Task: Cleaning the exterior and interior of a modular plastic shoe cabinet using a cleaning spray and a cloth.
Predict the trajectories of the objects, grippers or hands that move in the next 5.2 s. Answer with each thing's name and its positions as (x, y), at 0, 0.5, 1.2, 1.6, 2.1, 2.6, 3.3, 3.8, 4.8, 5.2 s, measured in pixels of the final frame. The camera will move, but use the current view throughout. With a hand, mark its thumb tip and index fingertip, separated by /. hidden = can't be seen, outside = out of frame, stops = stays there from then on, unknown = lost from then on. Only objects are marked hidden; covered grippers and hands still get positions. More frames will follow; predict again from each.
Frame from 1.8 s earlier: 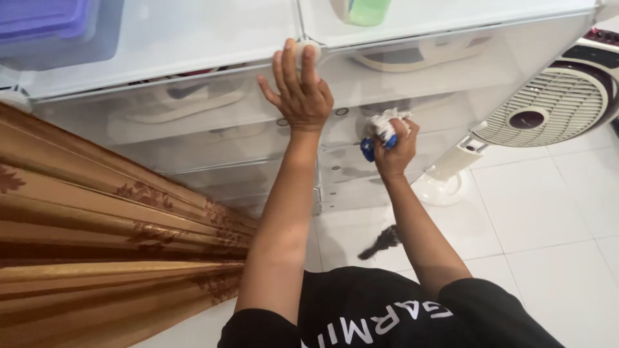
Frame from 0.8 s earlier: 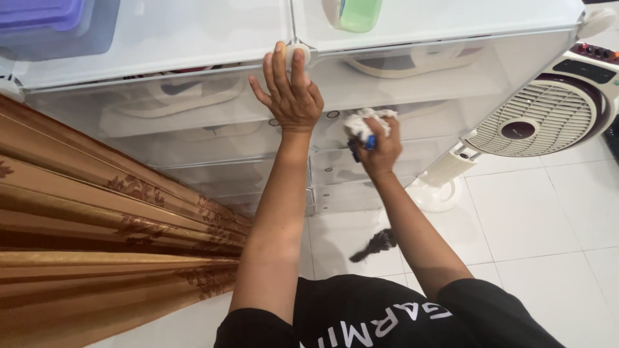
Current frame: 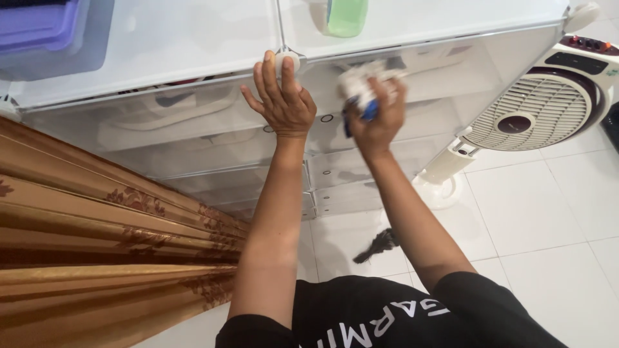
blue and white floral cloth: (364, 92) (434, 112) (372, 84) (516, 59) (362, 87) (496, 77) (342, 132) (449, 132) (458, 127) (352, 122)
right hand: (352, 99)/(371, 78) (437, 104)/(456, 93) (361, 84)/(383, 62) (518, 51)/(553, 36) (354, 94)/(367, 68) (501, 69)/(532, 57) (336, 145)/(344, 125) (446, 126)/(471, 121) (465, 124)/(490, 114) (343, 128)/(354, 115)

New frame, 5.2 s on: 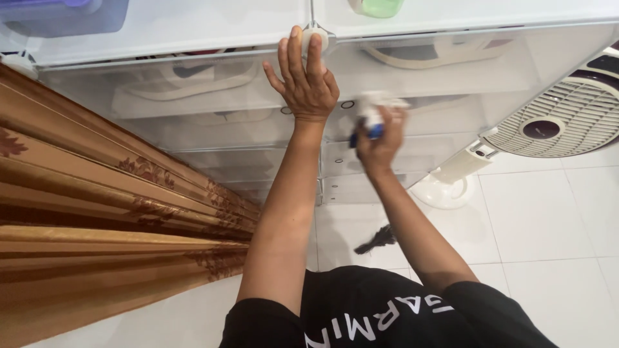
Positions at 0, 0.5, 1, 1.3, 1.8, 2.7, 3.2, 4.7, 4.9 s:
blue and white floral cloth: (373, 114) (497, 102) (356, 94) (437, 84) (485, 67) (528, 74) (372, 79) (206, 104) (288, 109)
left hand: (317, 64)/(312, 35) (315, 63)/(309, 35) (313, 62)/(309, 35) (313, 63)/(309, 35) (317, 62)/(312, 34) (320, 63)/(312, 36) (321, 63)/(312, 35) (160, 125)/(134, 101) (162, 123)/(137, 100)
right hand: (364, 119)/(377, 107) (505, 98)/(532, 82) (346, 104)/(362, 82) (436, 80)/(460, 63) (480, 67)/(517, 48) (530, 62)/(562, 51) (361, 91)/(377, 61) (208, 107)/(205, 85) (288, 109)/(304, 91)

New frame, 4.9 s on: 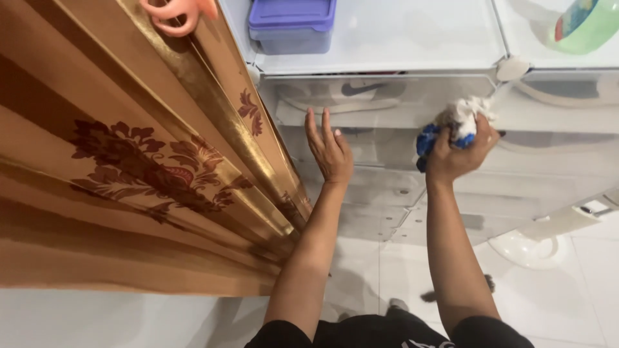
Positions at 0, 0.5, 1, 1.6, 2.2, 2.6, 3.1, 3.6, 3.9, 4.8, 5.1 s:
blue and white floral cloth: (453, 129) (363, 120) (445, 116) (385, 157) (353, 125) (378, 138) (323, 116) (359, 154) (417, 120) (377, 148) (448, 107)
left hand: (335, 129)/(325, 108) (323, 123)/(313, 107) (322, 121)/(309, 107) (324, 125)/(320, 109) (311, 138)/(305, 111) (305, 137)/(303, 114) (303, 143)/(302, 121) (306, 142)/(294, 122) (313, 128)/(303, 105) (299, 127)/(296, 97) (310, 122)/(296, 96)
right hand: (451, 128)/(478, 114) (358, 132)/(367, 114) (435, 121)/(459, 103) (381, 160)/(368, 151) (357, 128)/(347, 118) (385, 140)/(372, 129) (329, 116)/(315, 105) (369, 159)/(348, 153) (406, 127)/(410, 112) (384, 151)/(372, 142) (437, 110)/(450, 93)

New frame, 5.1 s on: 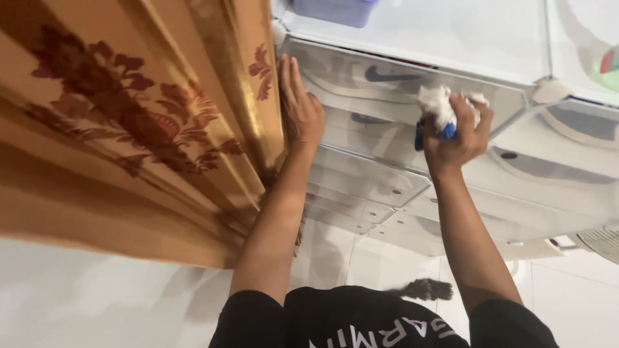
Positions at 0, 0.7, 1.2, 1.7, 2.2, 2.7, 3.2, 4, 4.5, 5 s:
blue and white floral cloth: (442, 112) (495, 119) (463, 145) (394, 153) (427, 132) (387, 151) (403, 94) (364, 181) (374, 189) (383, 174)
left hand: (301, 91)/(292, 57) (385, 80)/(393, 48) (384, 79)/(389, 50) (383, 79)/(389, 50) (384, 73)/(392, 47) (379, 73)/(391, 46) (315, 56)/(330, 25) (352, 152)/(349, 151) (345, 152)/(346, 151) (359, 155)/(367, 158)
right hand: (431, 113)/(448, 97) (484, 122)/(521, 108) (453, 145)/(474, 132) (394, 160)/(388, 147) (419, 134)/(428, 125) (388, 159)/(378, 149) (405, 90)/(414, 78) (367, 146)/(364, 149) (384, 162)/(368, 170) (409, 143)/(389, 146)

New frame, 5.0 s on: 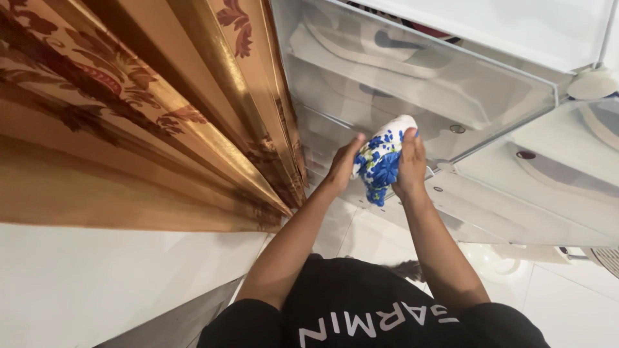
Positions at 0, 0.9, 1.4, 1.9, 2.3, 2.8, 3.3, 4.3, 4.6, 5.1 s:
blue and white floral cloth: (382, 159) (462, 109) (443, 90) (341, 93) (406, 124) (336, 56) (367, 92) (359, 118) (414, 55) (372, 138)
left hand: (360, 135)/(370, 141) (367, 88)/(365, 83) (334, 37)/(332, 13) (301, 51)/(320, 20) (303, 50)/(324, 22) (288, 51)/(294, 23) (281, 54)/(284, 22) (283, 60)/(278, 22) (297, 65)/(288, 20) (313, 54)/(309, 18)
right hand: (413, 130)/(393, 130) (482, 95)/(501, 93) (427, 89)/(443, 81) (336, 100)/(329, 90) (394, 129)/(403, 116) (332, 60)/(333, 49) (360, 96)/(365, 86) (358, 121)/(355, 112) (392, 55)/(411, 49) (365, 143)/(358, 134)

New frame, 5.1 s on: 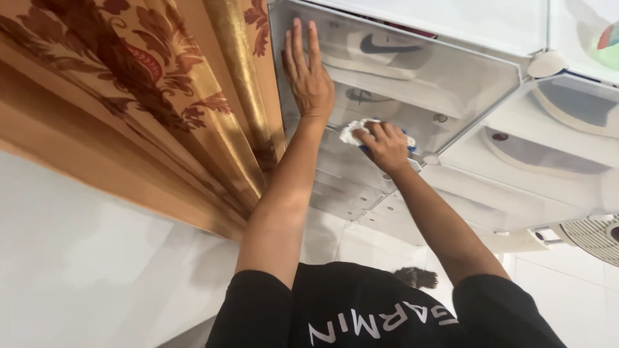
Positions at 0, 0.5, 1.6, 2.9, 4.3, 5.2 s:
blue and white floral cloth: (368, 134) (434, 63) (478, 104) (483, 161) outside outside
green spray bottle with pink cap: (608, 43) (608, 43) (608, 43) (608, 43) outside outside
left hand: (310, 59)/(310, 24) (335, 64)/(333, 25) (423, 60)/(431, 25) (521, 80)/(546, 48) outside outside
right hand: (361, 141)/(355, 131) (427, 68)/(439, 58) (479, 103)/(486, 98) (475, 167)/(480, 156) outside outside

